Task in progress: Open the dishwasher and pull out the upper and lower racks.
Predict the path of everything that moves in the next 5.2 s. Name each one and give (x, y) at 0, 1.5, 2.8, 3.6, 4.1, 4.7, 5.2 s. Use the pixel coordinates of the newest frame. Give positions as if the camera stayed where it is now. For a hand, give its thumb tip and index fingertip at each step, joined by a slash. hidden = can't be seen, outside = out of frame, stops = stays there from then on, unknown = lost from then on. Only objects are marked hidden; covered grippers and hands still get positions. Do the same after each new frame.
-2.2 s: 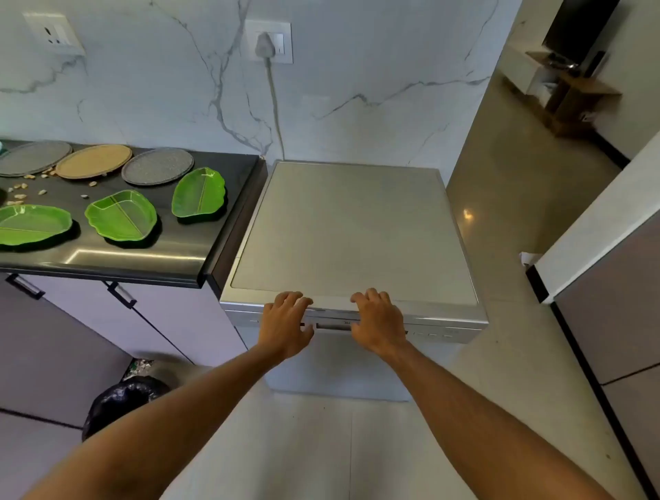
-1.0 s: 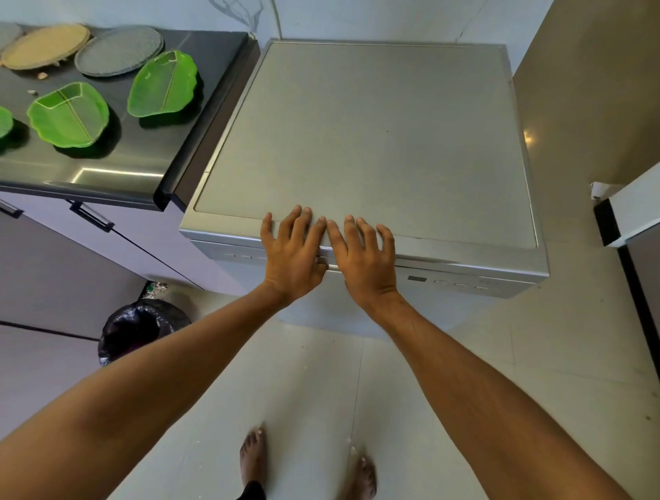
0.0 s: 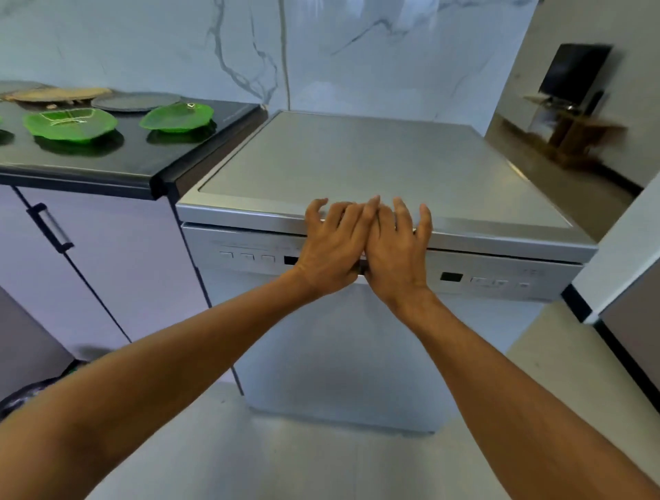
silver dishwasher door: (356, 340) outside outside outside stops
lower wire dishwasher rack: hidden (354, 346) (354, 346) (354, 346) (354, 346) (354, 367) (354, 395)
left hand: (360, 255)/(365, 202) outside outside (299, 402)/(303, 381) (337, 384)/(340, 341) (335, 437)/(334, 397) outside/(329, 470)
right hand: (364, 248)/(376, 210) outside outside (349, 420)/(357, 401) (363, 382)/(371, 345) (347, 436)/(357, 394) outside/(357, 463)

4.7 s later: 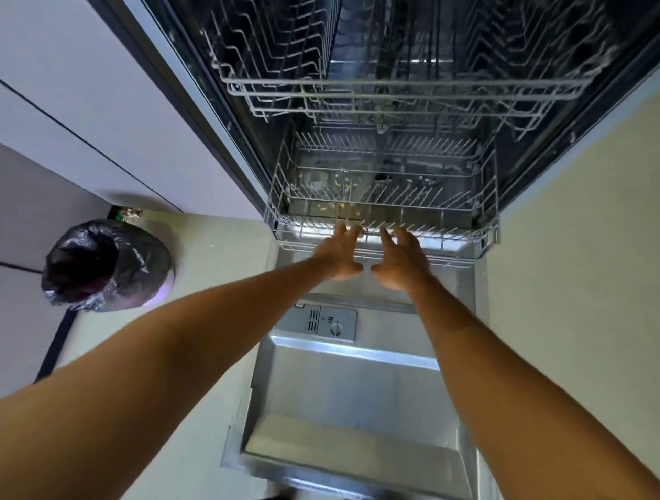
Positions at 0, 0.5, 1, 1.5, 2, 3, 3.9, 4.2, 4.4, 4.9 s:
lower wire dishwasher rack: (384, 196) (381, 227) (379, 257) (380, 269) (379, 280) (373, 286) stops
upper wire dishwasher rack: (402, 57) (402, 57) (402, 57) (402, 57) (402, 57) (402, 57) (411, 54) (408, 76) (406, 87) (405, 137)
left hand: (360, 268)/(359, 229) (355, 335)/(353, 297) (348, 389)/(347, 346) (346, 413)/(345, 369) (344, 428)/(343, 382) (336, 165)/(331, 126) (342, 126)/(334, 134) (322, 200)/(317, 195) (308, 235)/(314, 224) (301, 319)/(303, 308)
right hand: (372, 267)/(386, 225) (364, 341)/(382, 291) (354, 405)/(377, 346) (351, 420)/(377, 369) (347, 437)/(375, 385) (430, 171)/(444, 109) (424, 182)/(439, 119) (421, 258)/(434, 192) (420, 294)/(431, 229) (429, 387)/(433, 330)

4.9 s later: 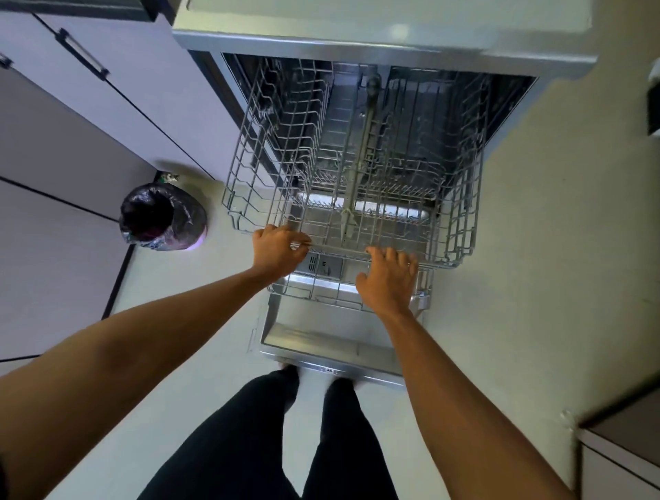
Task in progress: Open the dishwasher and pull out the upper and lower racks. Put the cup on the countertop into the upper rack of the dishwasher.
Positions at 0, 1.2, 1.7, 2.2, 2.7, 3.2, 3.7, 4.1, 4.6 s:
upper wire dishwasher rack: (359, 160) (360, 201) (358, 199) (386, 195) stops
left hand: (307, 243)/(308, 239) (289, 303)/(299, 298) (290, 302)/(289, 300) (146, 247)/(154, 251) outside outside outside outside outside
right hand: (364, 275)/(370, 251) (360, 327)/(365, 319) (339, 312)/(344, 298) (200, 239)/(200, 235) outside outside outside outside outside

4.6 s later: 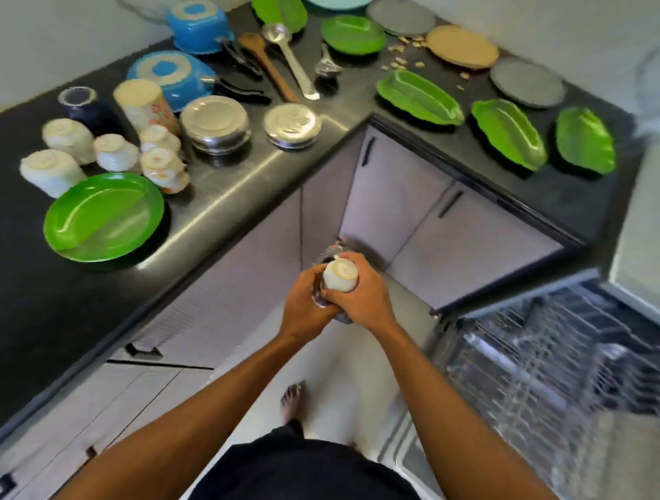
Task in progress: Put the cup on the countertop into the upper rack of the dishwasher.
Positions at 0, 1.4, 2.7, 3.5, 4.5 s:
small white cup: (340, 275) (589, 385) (575, 337) (586, 337) (575, 328)
left hand: (344, 305)/(331, 271) (575, 349)/(558, 329) (553, 325)/(555, 307) stops
right hand: (322, 295)/(337, 260) (576, 379)/(599, 381) (561, 334)/(589, 336) (576, 334)/(599, 334) (567, 337)/(577, 328)

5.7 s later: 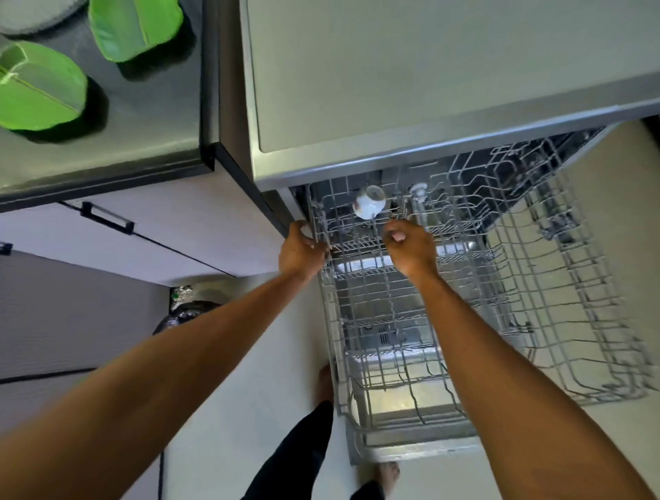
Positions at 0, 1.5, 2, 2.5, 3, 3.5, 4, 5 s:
white cup with orange pattern: hidden outside outside outside (381, 359) (394, 229) (378, 226) (368, 229)
left hand: (324, 239)/(309, 224) outside outside outside (278, 366)/(272, 348) (339, 232)/(314, 221) (320, 244)/(318, 231) (324, 243)/(314, 219)
right hand: (386, 237)/(383, 230) outside outside outside (348, 375)/(385, 337) (372, 241)/(401, 216) (363, 237)/(384, 215) (359, 242)/(372, 215)

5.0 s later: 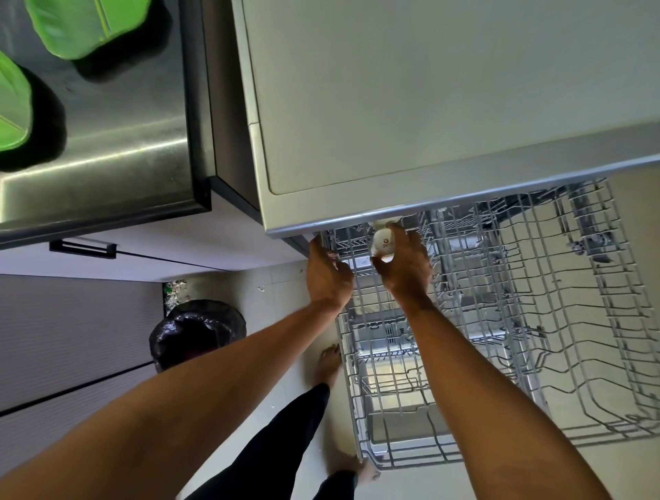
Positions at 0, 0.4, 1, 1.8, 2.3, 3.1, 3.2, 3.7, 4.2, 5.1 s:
white cup with patterned rim: outside outside outside outside outside outside outside outside outside (421, 283)
left hand: (336, 263)/(325, 236) (337, 262)/(326, 237) (341, 263)/(325, 238) outside/(47, 481) outside outside outside outside outside (353, 276)/(335, 272)
right hand: (373, 259)/(389, 229) (371, 264)/(399, 226) (383, 265)/(412, 245) (203, 420)/(199, 411) outside outside outside outside outside (396, 293)/(429, 277)

